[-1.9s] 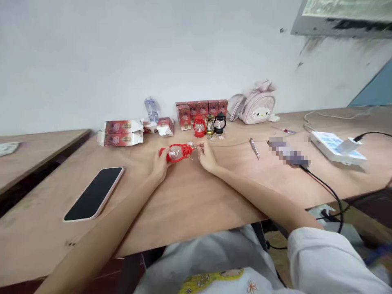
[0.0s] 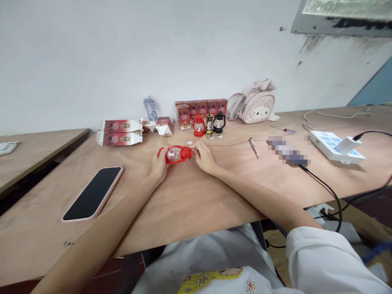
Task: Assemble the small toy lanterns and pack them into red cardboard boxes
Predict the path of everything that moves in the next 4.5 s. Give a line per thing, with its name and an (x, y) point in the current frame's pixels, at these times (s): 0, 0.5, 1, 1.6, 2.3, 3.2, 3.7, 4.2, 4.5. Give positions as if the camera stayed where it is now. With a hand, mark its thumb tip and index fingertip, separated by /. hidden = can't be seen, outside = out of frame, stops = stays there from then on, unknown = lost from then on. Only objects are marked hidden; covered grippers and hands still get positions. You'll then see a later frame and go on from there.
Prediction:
red toy lantern: (176, 154) (174, 151) (178, 151) (172, 148) (193, 150) (209, 150) stops
red cardboard box: (164, 126) (164, 126) (164, 126) (164, 126) (164, 126) (170, 132) (180, 144) (174, 147) (175, 148)
left hand: (168, 146)/(169, 150) (165, 146)/(166, 148) (171, 146)/(167, 149) (166, 146)/(163, 148) (189, 163)/(188, 158) (173, 145)/(168, 133) (178, 163)/(181, 151) (174, 162)/(177, 148) (171, 165)/(178, 152)
right hand: (194, 150)/(190, 151) (192, 150)/(189, 149) (198, 147)/(198, 145) (180, 172)/(177, 161) (191, 148)/(200, 135) (190, 158)/(184, 147) (181, 164)/(175, 155) (187, 160)/(182, 159) (192, 158)/(185, 158)

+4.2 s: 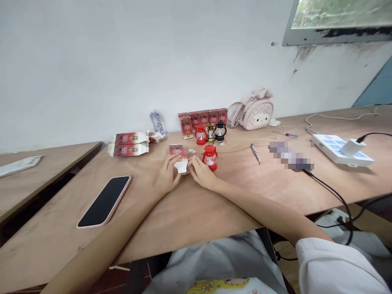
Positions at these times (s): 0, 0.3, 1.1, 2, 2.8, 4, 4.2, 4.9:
red cardboard box: (178, 156) (179, 157) (181, 157) (174, 160) (169, 161) (172, 160) (174, 159) (178, 158)
left hand: (179, 170)/(181, 156) (176, 172)/(182, 160) (174, 174)/(180, 168) (181, 171)/(187, 161) (182, 171)/(181, 171) (182, 174)/(185, 167) (181, 173)/(184, 169) (180, 174)/(186, 162)
right hand: (191, 168)/(187, 167) (196, 166)/(189, 166) (188, 169)/(185, 170) (190, 164)/(185, 160) (190, 169)/(181, 164) (185, 171)/(184, 172) stops

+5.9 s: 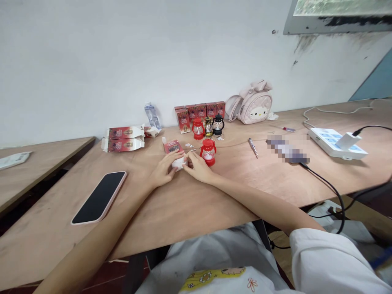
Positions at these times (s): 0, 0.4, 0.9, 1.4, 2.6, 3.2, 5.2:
right hand: (184, 165)/(184, 163) (185, 163)/(184, 162) (185, 162)/(184, 161) (184, 162)/(182, 161) (185, 163)/(183, 158) (183, 161)/(181, 154) (181, 165)/(181, 161)

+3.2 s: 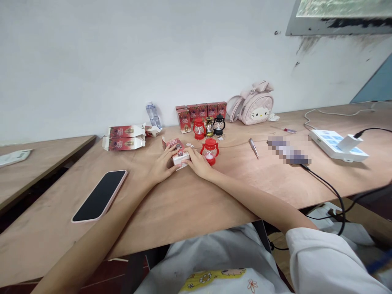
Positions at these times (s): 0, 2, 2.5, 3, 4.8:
red cardboard box: (177, 153) (178, 150) (167, 158) (154, 193) (153, 167)
right hand: (183, 161)/(182, 154) (182, 165)/(181, 161) (181, 183)/(184, 183) (182, 188)/(173, 186) (201, 150)/(211, 135)

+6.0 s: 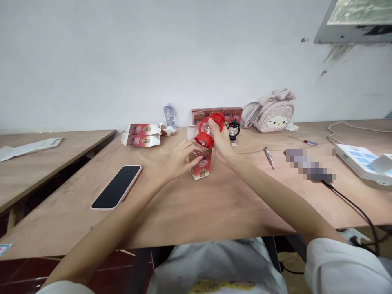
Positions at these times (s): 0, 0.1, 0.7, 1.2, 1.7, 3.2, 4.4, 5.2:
red toy lantern: (209, 131) (208, 131) (204, 134) (203, 144) (202, 141) (201, 141) (200, 152) (200, 151)
left hand: (202, 156)/(204, 153) (201, 161)/(203, 155) (199, 165)/(199, 154) (197, 165)/(192, 149) (198, 167)/(195, 152) (203, 168)/(194, 152) (205, 171)/(195, 153) (206, 173)/(191, 146)

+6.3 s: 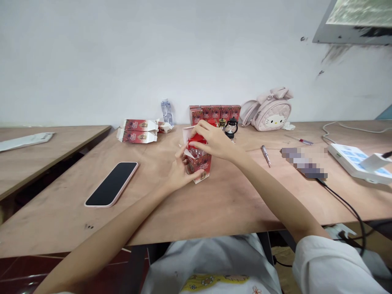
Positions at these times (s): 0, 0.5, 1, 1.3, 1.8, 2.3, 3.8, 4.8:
red toy lantern: (197, 145) (198, 152) (200, 153) hidden hidden hidden hidden hidden
red cardboard box: (198, 163) (199, 164) (198, 164) (199, 164) (198, 163) (198, 162) (208, 116) (203, 119)
red toy lantern: (212, 123) (212, 123) (212, 123) (212, 123) (212, 123) (212, 123) (212, 123) (192, 169)
left hand: (203, 171)/(187, 143) (201, 171)/(187, 142) (201, 171)/(198, 149) (201, 171)/(197, 148) (199, 169)/(193, 148) (200, 169)/(191, 143) (196, 170)/(197, 165) (200, 173)/(198, 153)
right hand: (191, 142)/(191, 140) (197, 150)/(196, 151) (204, 136)/(195, 123) (199, 145)/(190, 131) (194, 149)/(183, 144) (195, 163)/(188, 141) (209, 117)/(208, 108) (194, 153)/(195, 159)

